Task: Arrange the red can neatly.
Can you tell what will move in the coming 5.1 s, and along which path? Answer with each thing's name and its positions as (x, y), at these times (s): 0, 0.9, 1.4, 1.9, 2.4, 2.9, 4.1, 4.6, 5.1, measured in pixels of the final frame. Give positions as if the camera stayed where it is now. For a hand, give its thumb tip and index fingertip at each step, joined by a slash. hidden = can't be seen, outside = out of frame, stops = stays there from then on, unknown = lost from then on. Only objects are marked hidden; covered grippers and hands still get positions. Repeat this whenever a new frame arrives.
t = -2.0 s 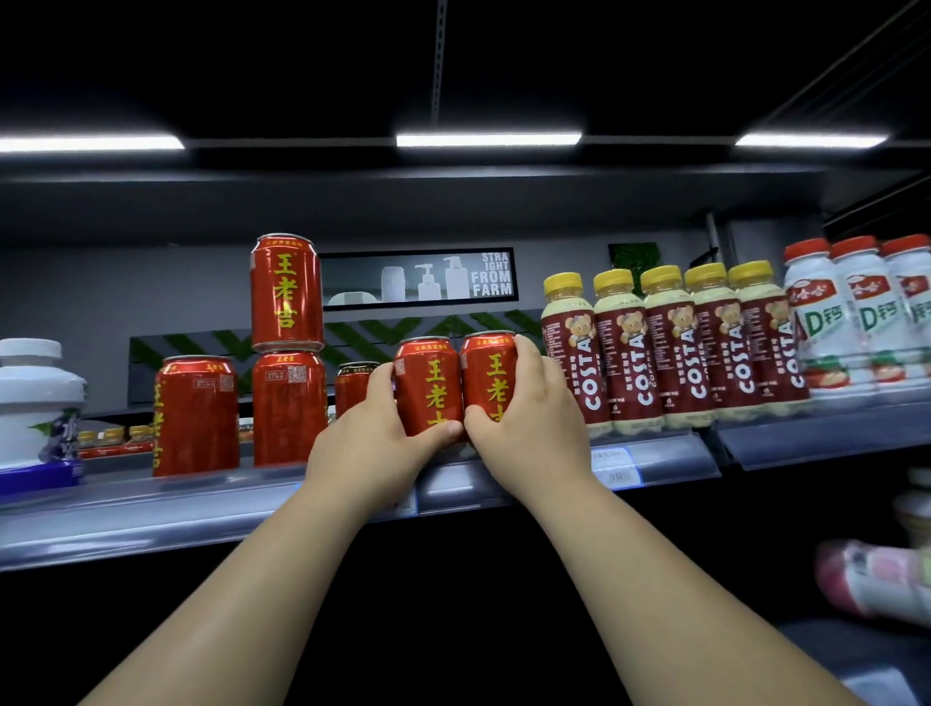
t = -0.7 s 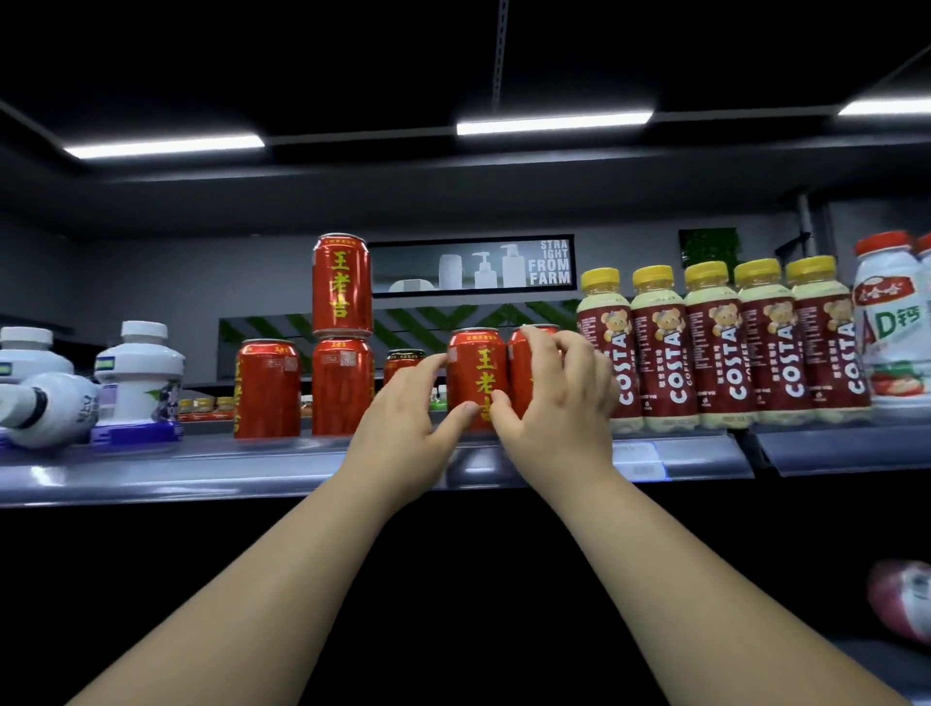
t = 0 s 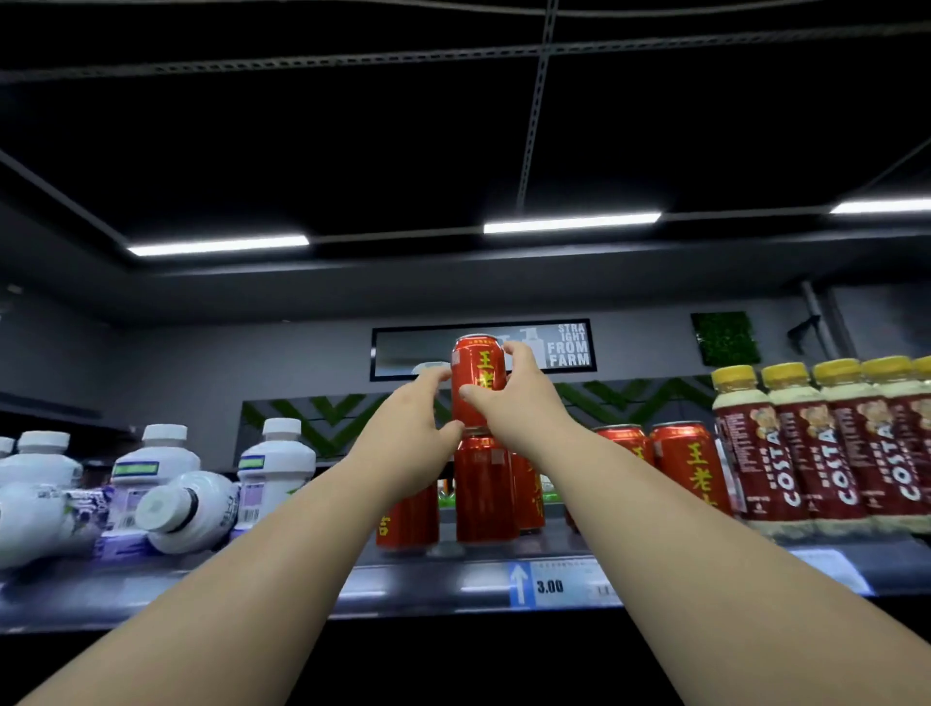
red herbal tea can: (479, 380) (565, 419) (565, 482) stops
red herbal tea can: (407, 512) (407, 512) (407, 512) (407, 512) (407, 512) (407, 512) (440, 486) stops
left hand: (461, 419)/(455, 361) (587, 472)/(547, 369) (526, 471)/(491, 402) (540, 504)/(483, 417) (535, 506)/(466, 420) (547, 511)/(476, 422) (447, 513)/(420, 474) (463, 520)/(411, 464) (395, 561)/(369, 489)
right hand: (463, 387)/(500, 341) (556, 395)/(556, 354) (555, 461)/(552, 437) (557, 455)/(546, 424) (570, 448)/(554, 423) (569, 449)/(555, 425) (484, 512)/(507, 426) (483, 512)/(507, 431) (452, 553)/(459, 473)

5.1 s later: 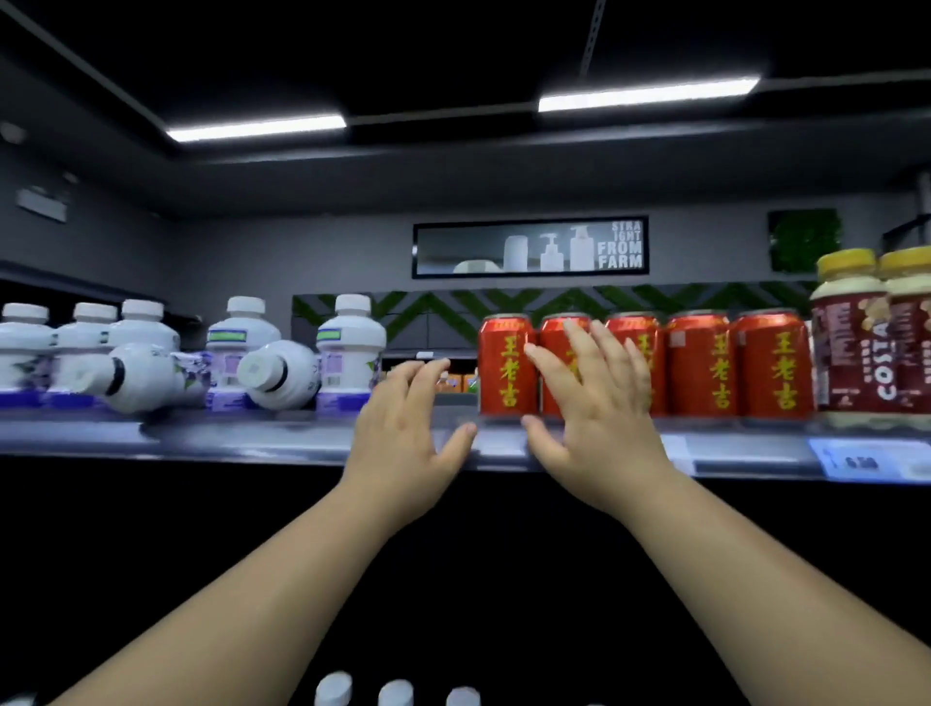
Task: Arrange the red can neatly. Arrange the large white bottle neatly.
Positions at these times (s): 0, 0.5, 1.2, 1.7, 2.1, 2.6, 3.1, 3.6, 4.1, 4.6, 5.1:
large white bottle with purple label: (351, 357) (351, 357) (377, 356) (397, 357) (400, 356) (402, 353) (409, 356) stops
large white bottle with purple label: (281, 374) (285, 371) (315, 348) (346, 357) stops
large white bottle with purple label: (138, 378) (138, 378) (138, 378) (138, 378) (138, 378) (138, 378) (138, 378) (138, 378) (138, 378) (146, 371) (210, 354)
left hand: (473, 422)/(444, 360) (274, 393)/(268, 338) (292, 326)/(289, 290) (365, 374)/(319, 319) (355, 373)/(315, 326) (352, 372)/(315, 327) (362, 377)/(314, 310) (359, 372)/(308, 308) (197, 408)/(195, 353) (132, 380)/(123, 333) (231, 352)/(196, 309)
right hand: (526, 419)/(533, 348) (336, 387)/(352, 325) (350, 380)/(417, 305) (367, 376)/(438, 306) (357, 383)/(441, 308) (367, 387)/(437, 306) (378, 383)/(433, 303) (374, 385)/(433, 301) (229, 391)/(256, 319) (199, 378)/(266, 311) (232, 372)/(287, 305)

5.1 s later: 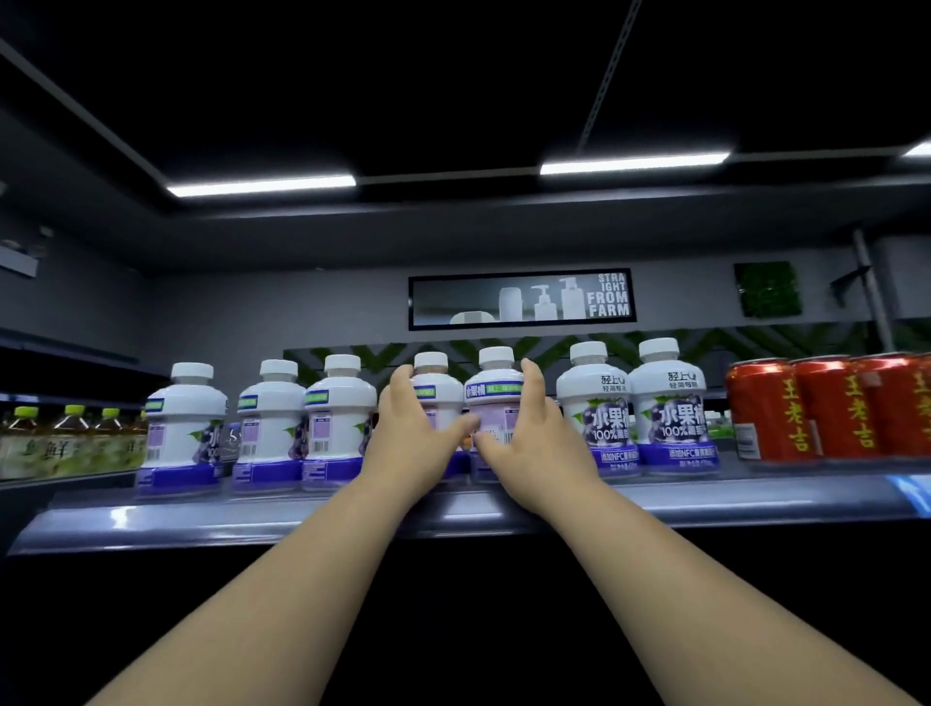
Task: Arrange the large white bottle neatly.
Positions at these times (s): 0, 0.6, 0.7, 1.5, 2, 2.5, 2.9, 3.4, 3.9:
large white bottle with purple label: (498, 410) (497, 411) (496, 412) (491, 412) (497, 411) (512, 412) (520, 411) stops
large white bottle with purple label: (433, 413) (432, 415) (425, 416) (423, 415) (428, 414) (444, 415) (453, 414) stops
left hand: (472, 410)/(412, 365) (465, 439)/(393, 373) (450, 433)/(382, 369) (450, 435)/(389, 377) (447, 429)/(399, 399) (463, 429)/(405, 384) (471, 436)/(414, 379) (467, 431)/(409, 373) (413, 466)/(393, 402)
right hand: (479, 432)/(530, 357) (460, 442)/(536, 355) (469, 445)/(537, 354) (452, 450)/(531, 355) (467, 448)/(532, 355) (485, 447)/(538, 365) (497, 446)/(540, 385) (509, 440)/(543, 385) (437, 479)/(460, 408)

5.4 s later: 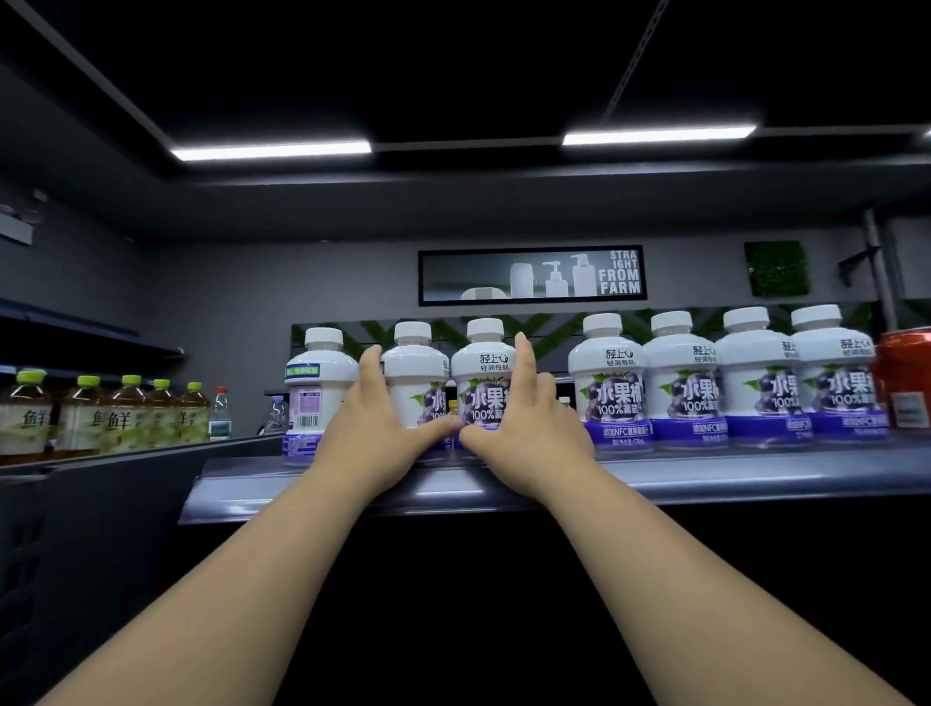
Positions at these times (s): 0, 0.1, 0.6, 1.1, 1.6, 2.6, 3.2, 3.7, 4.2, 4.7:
large white bottle with purple label: (486, 384) (488, 384) (491, 384) (512, 384) (534, 384) stops
large white bottle with purple label: (413, 387) (412, 388) (418, 388) (442, 389) (460, 388) stops
large white bottle with purple label: (320, 395) (320, 395) (320, 395) (320, 395) (320, 395) (368, 390) (388, 389) stops
left hand: (451, 414)/(376, 345) (446, 414)/(373, 344) (455, 414)/(381, 342) (463, 415)/(422, 373) (476, 418)/(420, 347) (387, 419)/(318, 353) (417, 429)/(351, 390) (431, 440)/(381, 356) (582, 472)/(542, 396) (825, 560)/(735, 468)
right hand: (462, 426)/(524, 332) (464, 424)/(526, 331) (461, 419)/(533, 328) (493, 416)/(553, 342) (493, 441)/(515, 365) (435, 454)/(456, 379) (420, 466)/(450, 395) (442, 472)/(472, 411) (584, 476)/(589, 398) (812, 532)/(804, 449)

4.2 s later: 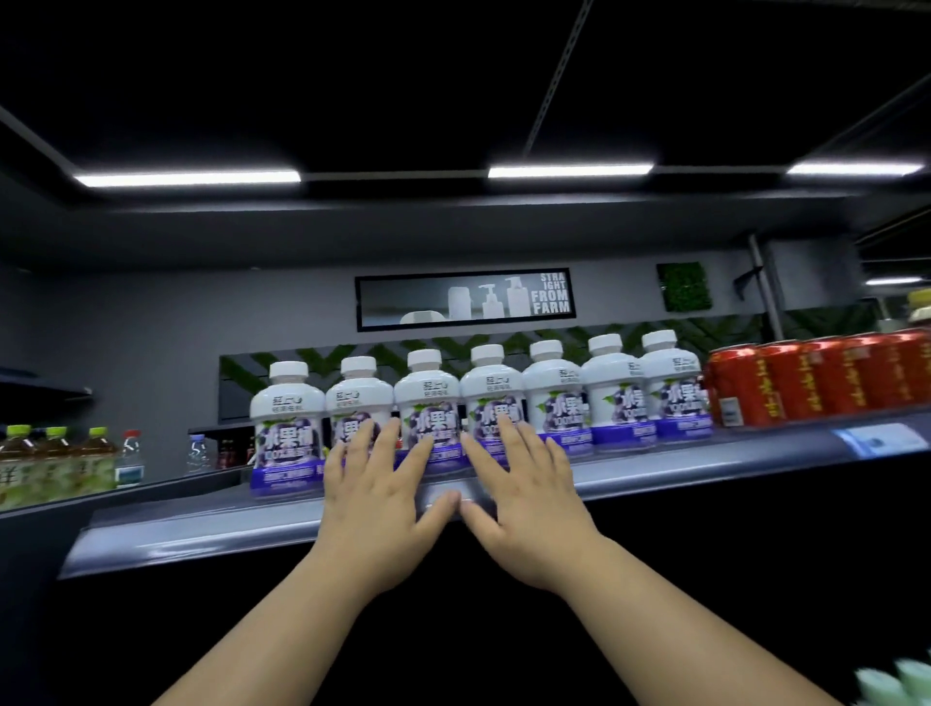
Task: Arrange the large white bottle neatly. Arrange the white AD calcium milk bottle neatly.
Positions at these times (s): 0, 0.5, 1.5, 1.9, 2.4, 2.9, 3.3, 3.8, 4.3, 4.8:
left hand: (452, 488)/(429, 423) (633, 541)/(582, 473) outside outside outside outside outside outside outside outside
right hand: (460, 491)/(466, 422) (636, 520)/(634, 452) outside outside outside outside outside outside outside outside

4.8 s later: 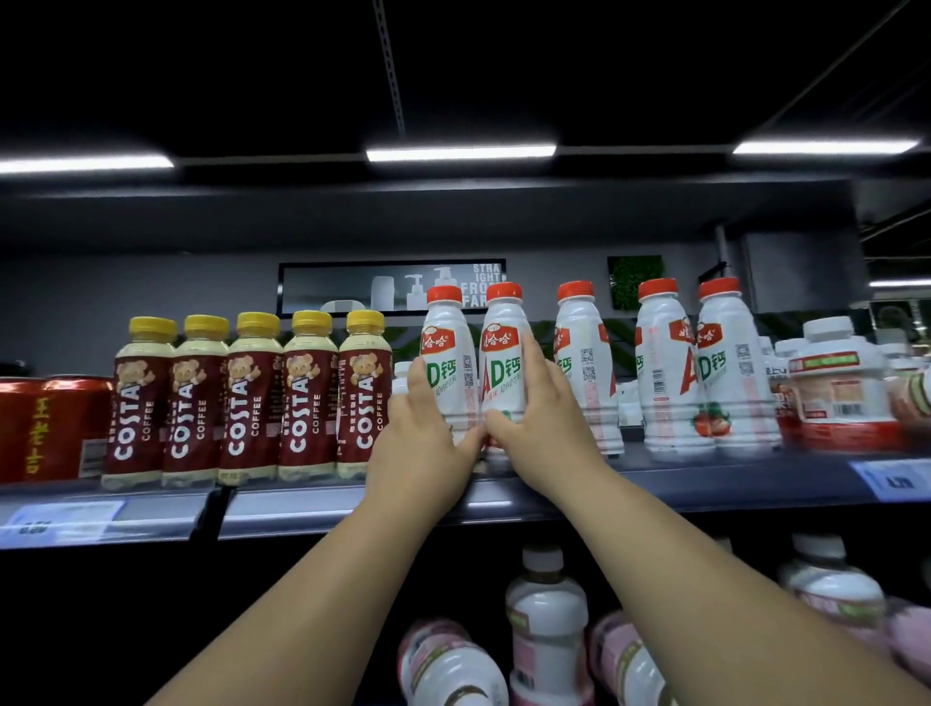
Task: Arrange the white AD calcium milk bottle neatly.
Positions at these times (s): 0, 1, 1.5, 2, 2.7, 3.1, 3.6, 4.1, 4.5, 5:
white AD calcium milk bottle: (669, 367) (669, 367) (669, 367) (669, 367) (665, 363) (656, 363) (643, 364) (634, 365) stops
left hand: (487, 419)/(418, 353) (457, 416)/(409, 351) (466, 418)/(419, 352) (482, 440)/(453, 361) (644, 426)/(581, 352) (634, 424)/(544, 348) (633, 420)/(568, 343) (610, 422)/(599, 348) (599, 431)/(590, 370) (675, 427)/(643, 370)
right hand: (491, 413)/(529, 323) (492, 407)/(535, 338) (481, 408)/(530, 335) (518, 414)/(540, 359) (657, 414)/(689, 331) (645, 417)/(697, 333) (639, 418)/(689, 340) (630, 424)/(657, 337) (622, 427)/(645, 338) (715, 411)/(774, 328)

